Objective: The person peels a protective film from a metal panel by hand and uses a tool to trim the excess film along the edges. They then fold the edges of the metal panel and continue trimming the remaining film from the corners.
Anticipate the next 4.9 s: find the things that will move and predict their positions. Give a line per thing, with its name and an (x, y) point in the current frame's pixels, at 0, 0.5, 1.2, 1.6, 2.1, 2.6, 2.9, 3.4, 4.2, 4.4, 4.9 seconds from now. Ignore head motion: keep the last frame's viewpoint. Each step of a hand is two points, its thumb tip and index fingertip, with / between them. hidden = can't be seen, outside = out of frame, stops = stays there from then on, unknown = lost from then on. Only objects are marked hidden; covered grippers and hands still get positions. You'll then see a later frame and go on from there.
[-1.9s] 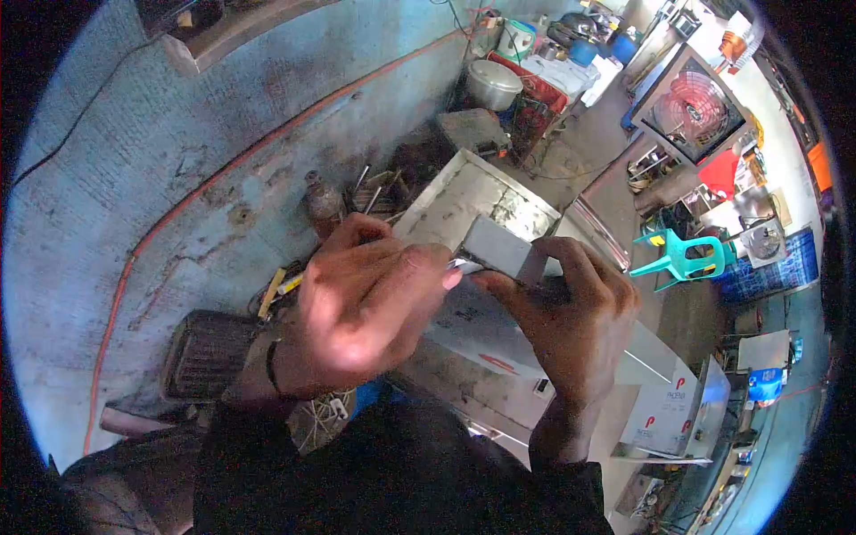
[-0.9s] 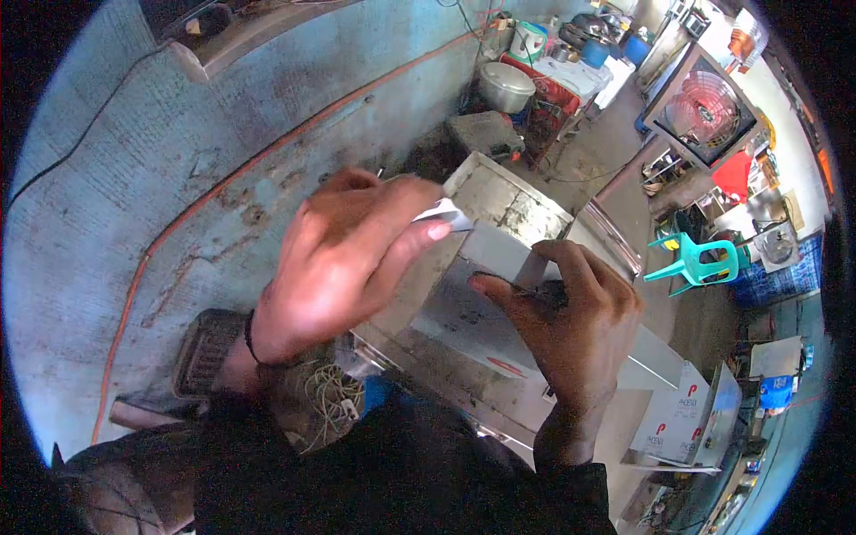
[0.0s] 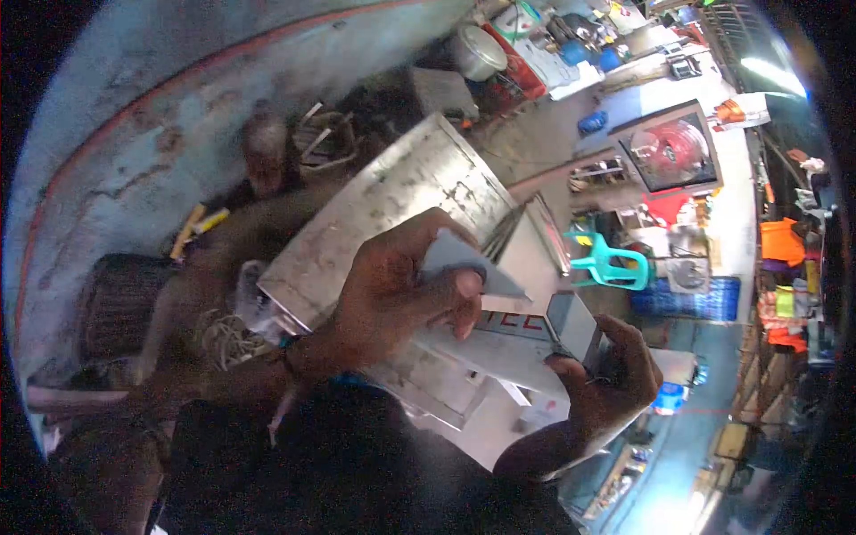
stainless steel panel with folded edges: (498, 350) (520, 346) (516, 339) (516, 343) (523, 347) (517, 342) (518, 339) (519, 341) (520, 340) (522, 338) (536, 345)
triangular metal blade: (471, 265) (495, 283) (499, 288) (498, 289) (509, 293) (500, 285) (502, 286) (503, 288) (506, 282) (507, 279) (512, 287)
left hand: (483, 278)/(478, 264) (522, 302)/(498, 279) (514, 306)/(505, 287) (514, 307)/(502, 290) (526, 307)/(515, 286) (519, 301)/(507, 286) (523, 300)/(509, 285) (519, 304)/(504, 290) (526, 295)/(510, 285) (532, 295)/(513, 283) (538, 314)/(523, 284)

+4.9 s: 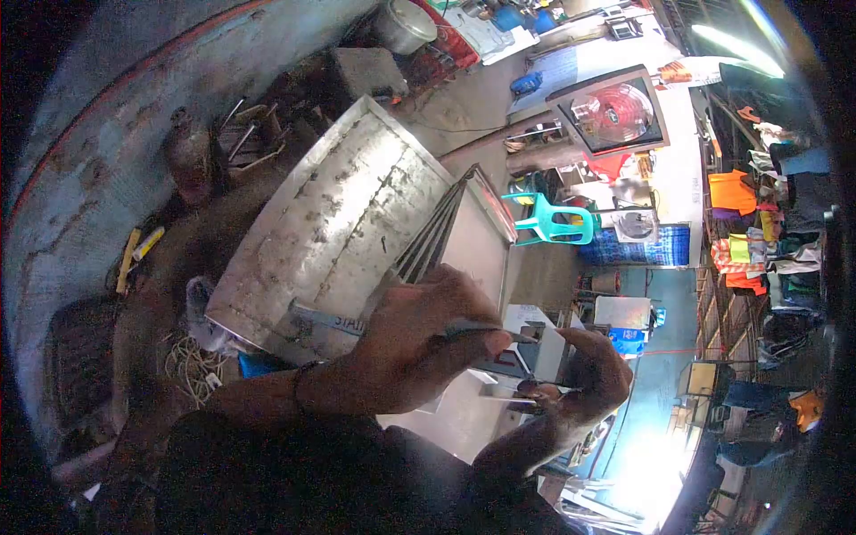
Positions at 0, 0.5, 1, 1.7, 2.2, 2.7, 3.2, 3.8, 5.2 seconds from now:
stainless steel panel with folded edges: (503, 365) (519, 367) (483, 356) (491, 366) (350, 326) (490, 369) (474, 354) (490, 373) (514, 369)
triangular metal blade: (475, 328) (483, 355) (443, 325) (469, 326) (519, 346) (477, 317) (442, 275) (480, 286) (472, 284)
left hand: (506, 355)/(486, 322) (499, 366)/(483, 353) (474, 345)/(457, 324) (498, 346)/(477, 327) (540, 374)/(521, 348) (515, 345)/(493, 321) (463, 269)/(443, 257) (488, 291)/(468, 280) (486, 286)/(462, 278)
right hand: (502, 393)/(561, 335) (499, 395)/(560, 337) (505, 396)/(562, 334) (507, 393)/(565, 331) (519, 372)/(568, 317) (509, 380)/(564, 324) (506, 367)/(564, 317) (539, 347)/(542, 321) (552, 322)/(569, 316)

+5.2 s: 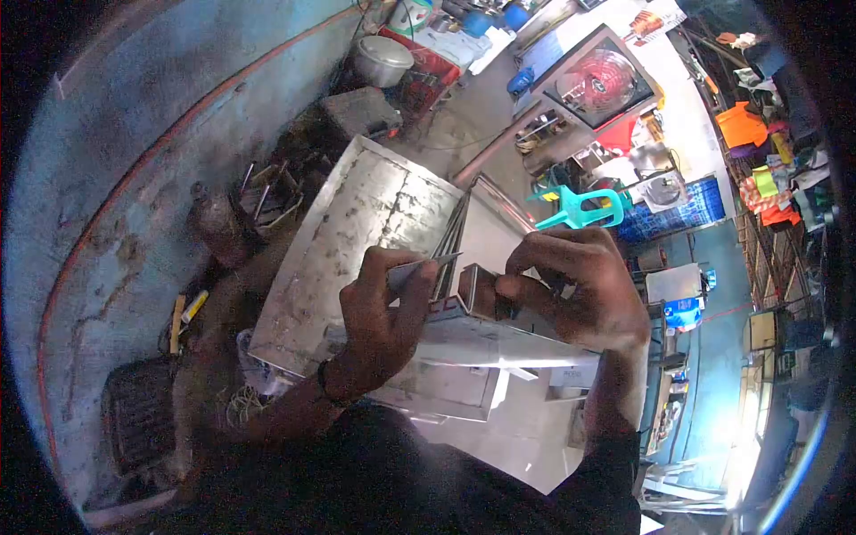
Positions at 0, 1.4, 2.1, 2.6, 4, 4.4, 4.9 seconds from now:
stainless steel panel with folded edges: (475, 338) (450, 351) (450, 344) (466, 352) (488, 346) (498, 337) (503, 362)
triangular metal blade: (420, 267) (404, 310) (410, 300) (429, 321) (418, 263) (376, 259) (397, 256)
crumpled dark protective film: (551, 284) hidden hidden hidden (556, 335) (538, 319) (520, 321)
left hand: (430, 266)/(414, 265) (427, 306)/(412, 310) (432, 296)/(419, 301) (437, 331)/(421, 311) (409, 261)/(394, 262) (378, 248)/(367, 249) (380, 263)/(376, 265)
right hand: (501, 285)/(516, 275) (486, 331)/(499, 304) (487, 323)/(498, 298) (492, 325)/(501, 304) (591, 348)/(598, 334) (655, 349)/(659, 344) (555, 348)/(570, 332)

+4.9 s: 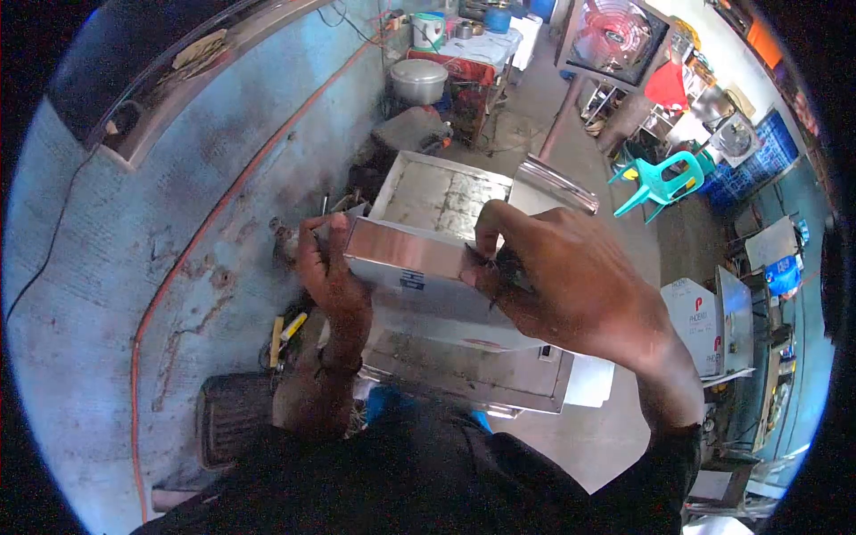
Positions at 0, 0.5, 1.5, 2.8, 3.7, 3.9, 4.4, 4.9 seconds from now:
stainless steel panel with folded edges: (444, 297) (448, 291) (484, 294) (503, 288) (503, 272) (515, 275) (577, 325) (579, 327)
triangular metal blade: (345, 218) (342, 224) hidden hidden (631, 313) (631, 309) (639, 312) (640, 309)
crumpled dark protective film: (506, 270) (513, 267) (695, 322) (607, 315) (579, 343) (579, 340) (571, 336) (565, 333)
left hand: (324, 222)/(335, 228) (329, 223)/(339, 225) (326, 231)/(327, 219) (313, 204)/(329, 203) (638, 313)/(632, 309) (637, 309)/(632, 305) (643, 320)/(640, 306) (633, 311)/(640, 306)
right hand: (486, 273)/(504, 253) (536, 258)/(542, 255) (747, 323)/(740, 311) (601, 314)/(620, 278) (591, 338)/(595, 340) (594, 338)/(598, 340) (590, 339)/(595, 337) (587, 341)/(597, 340)

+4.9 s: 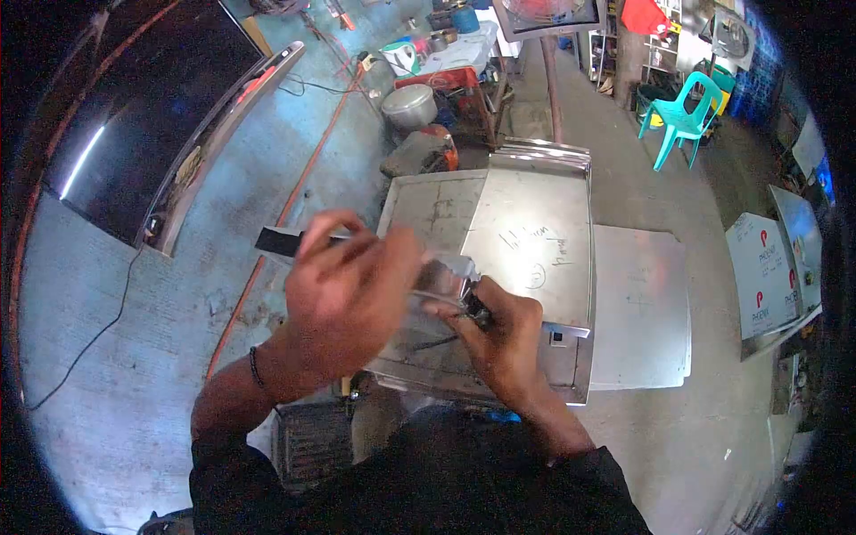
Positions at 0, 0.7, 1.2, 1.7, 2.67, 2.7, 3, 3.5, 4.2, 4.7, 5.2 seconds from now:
stainless steel panel with folded edges: (421, 297) (412, 344) (421, 321) (413, 318) (393, 302) (390, 303) (390, 296) (356, 318) (353, 298) (341, 283) (324, 302)
triangular metal blade: (424, 260) (454, 255) hidden hidden hidden hidden hidden (258, 190) (223, 213) (333, 173) (270, 195)
crumpled dark protective film: (476, 309) (475, 315) (473, 312) (474, 312) (481, 315) (482, 315) (487, 323) (486, 384) (498, 345) (484, 333) (331, 285)
dark protective film strip: hidden hidden hidden hidden hidden hidden (409, 243) (281, 237) (229, 251) (348, 242) (305, 222)
left hand: (421, 265)/(413, 256) (427, 274)/(432, 266) (442, 276)/(442, 257) (487, 265)/(475, 253) (484, 255)/(452, 241) (484, 257)/(452, 242) (380, 217)/(364, 212) (265, 206)/(251, 204) (238, 229)/(227, 225) (342, 184)/(338, 195) (270, 184)/(285, 190)
right hand: (433, 311)/(469, 310) (445, 311)/(461, 296) (430, 310)/(452, 287) (434, 311)/(455, 287) (430, 310)/(463, 308) (431, 310)/(464, 308) (443, 316)/(471, 311) (442, 384)/(467, 341) (447, 346)/(487, 320) (423, 349)/(534, 271) (331, 248)/(333, 239)

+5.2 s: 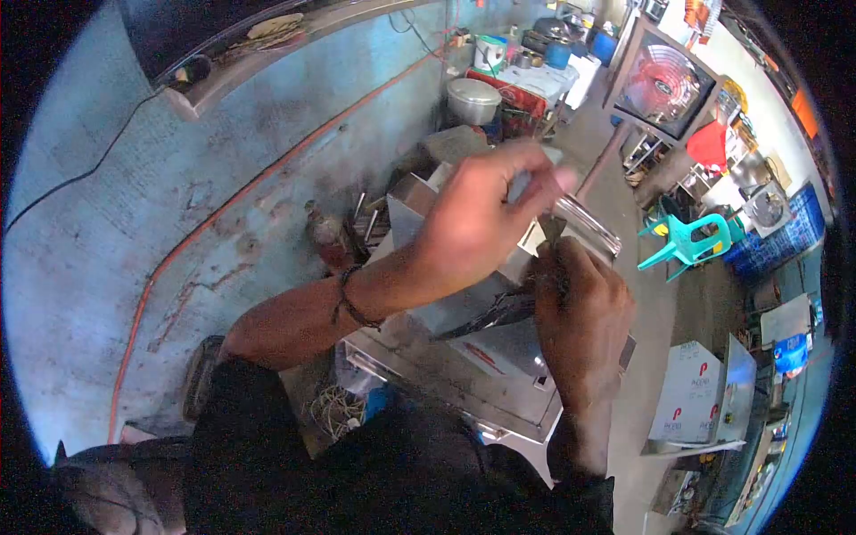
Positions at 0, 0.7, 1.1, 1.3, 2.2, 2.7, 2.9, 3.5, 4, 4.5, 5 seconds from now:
stainless steel panel with folded edges: (484, 308) (483, 281) (490, 273) (489, 276) (489, 273) (490, 280) (489, 281) (494, 282) (490, 279) stops
triangular metal blade: (535, 174) (444, 211) (467, 203) (462, 208) (474, 196) hidden hidden hidden (486, 189) (486, 188) hidden
crumpled dark protective film: (524, 301) (528, 294) (531, 287) (531, 286) (532, 279) (529, 286) stops
left hand: (565, 174)/(555, 184) (436, 226)/(437, 208) (454, 214)/(454, 198) (454, 214)/(453, 199) (475, 203)/(471, 191) (466, 178)/(516, 173) (458, 204)/(495, 201) (489, 208)/(513, 206) (482, 196)/(480, 185) (489, 214)/(491, 207) (472, 180)/(466, 170)

